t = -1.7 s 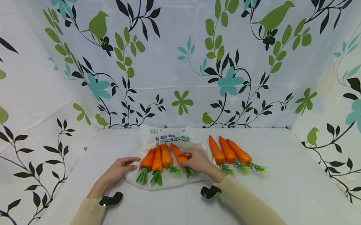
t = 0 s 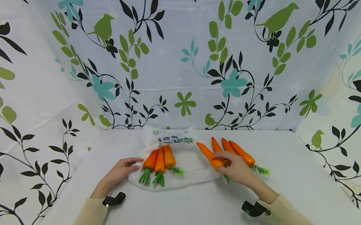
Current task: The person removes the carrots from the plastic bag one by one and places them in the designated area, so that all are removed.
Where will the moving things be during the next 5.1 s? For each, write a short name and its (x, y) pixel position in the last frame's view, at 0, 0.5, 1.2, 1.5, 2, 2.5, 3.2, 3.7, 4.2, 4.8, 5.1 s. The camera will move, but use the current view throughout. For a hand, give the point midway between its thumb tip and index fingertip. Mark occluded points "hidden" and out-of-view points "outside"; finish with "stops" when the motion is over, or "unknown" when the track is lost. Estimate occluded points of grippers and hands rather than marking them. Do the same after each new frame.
orange carrot with broad leaves: (212, 157) (228, 157) (254, 153) (259, 153) (256, 156) stops
right hand: (211, 163) (229, 164) (254, 157) (258, 157) (256, 160) (253, 162) (255, 159) (253, 156) (238, 155) (210, 160) (200, 160)

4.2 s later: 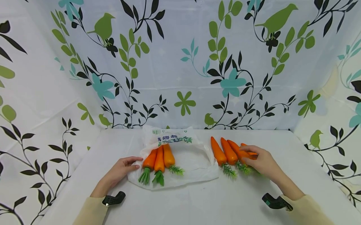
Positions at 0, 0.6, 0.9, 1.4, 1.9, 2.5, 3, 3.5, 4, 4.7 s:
right hand: (237, 154) (210, 159) (199, 159) (185, 158) (174, 159) (165, 158) (163, 158) (164, 160) (166, 160) (170, 159)

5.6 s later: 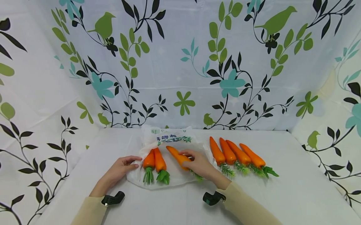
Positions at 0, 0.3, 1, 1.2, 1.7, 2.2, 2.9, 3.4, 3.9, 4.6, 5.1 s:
orange carrot with broad leaves: (253, 156) (253, 156) (253, 156) (253, 156) (253, 156) (253, 156) (262, 154) (259, 155) (256, 155) (250, 156) (250, 155)
yellow-orange carrot with feathery leaves: (179, 159) (185, 159) (203, 161) (212, 161) (240, 158) (262, 152) (274, 153) (273, 157) (266, 157) (261, 157) (261, 157)
right hand: (177, 158) (182, 159) (203, 163) (212, 163) (239, 159) (261, 153) (273, 153) (271, 157) (266, 158) (260, 159) (260, 159)

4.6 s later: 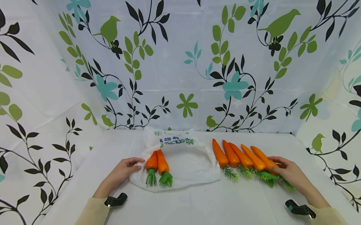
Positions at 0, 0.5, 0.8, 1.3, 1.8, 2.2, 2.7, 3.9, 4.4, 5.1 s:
right hand: (264, 161) (264, 161) (265, 160) (256, 160) (232, 162) (213, 164) (192, 165) (159, 167) stops

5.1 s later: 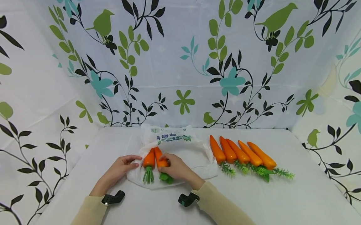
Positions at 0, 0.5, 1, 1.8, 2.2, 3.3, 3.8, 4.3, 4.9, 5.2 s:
deep orange carrot with broad leaves: (161, 160) (161, 160) (163, 161) (172, 162) (182, 162) (225, 158) (247, 155) (269, 151) (277, 153) (274, 156)
right hand: (156, 165) (158, 164) (161, 162) (172, 163) (183, 164) (228, 161) (250, 158) (271, 154) (278, 155) (276, 158)

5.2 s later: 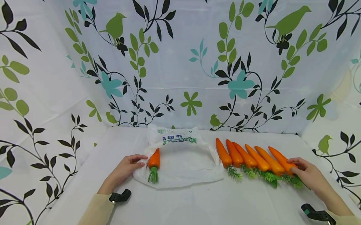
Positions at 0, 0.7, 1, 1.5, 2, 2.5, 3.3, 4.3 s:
right hand: (285, 163) (282, 166) (283, 165) (282, 166) (284, 163) (288, 159) (247, 154) (187, 157)

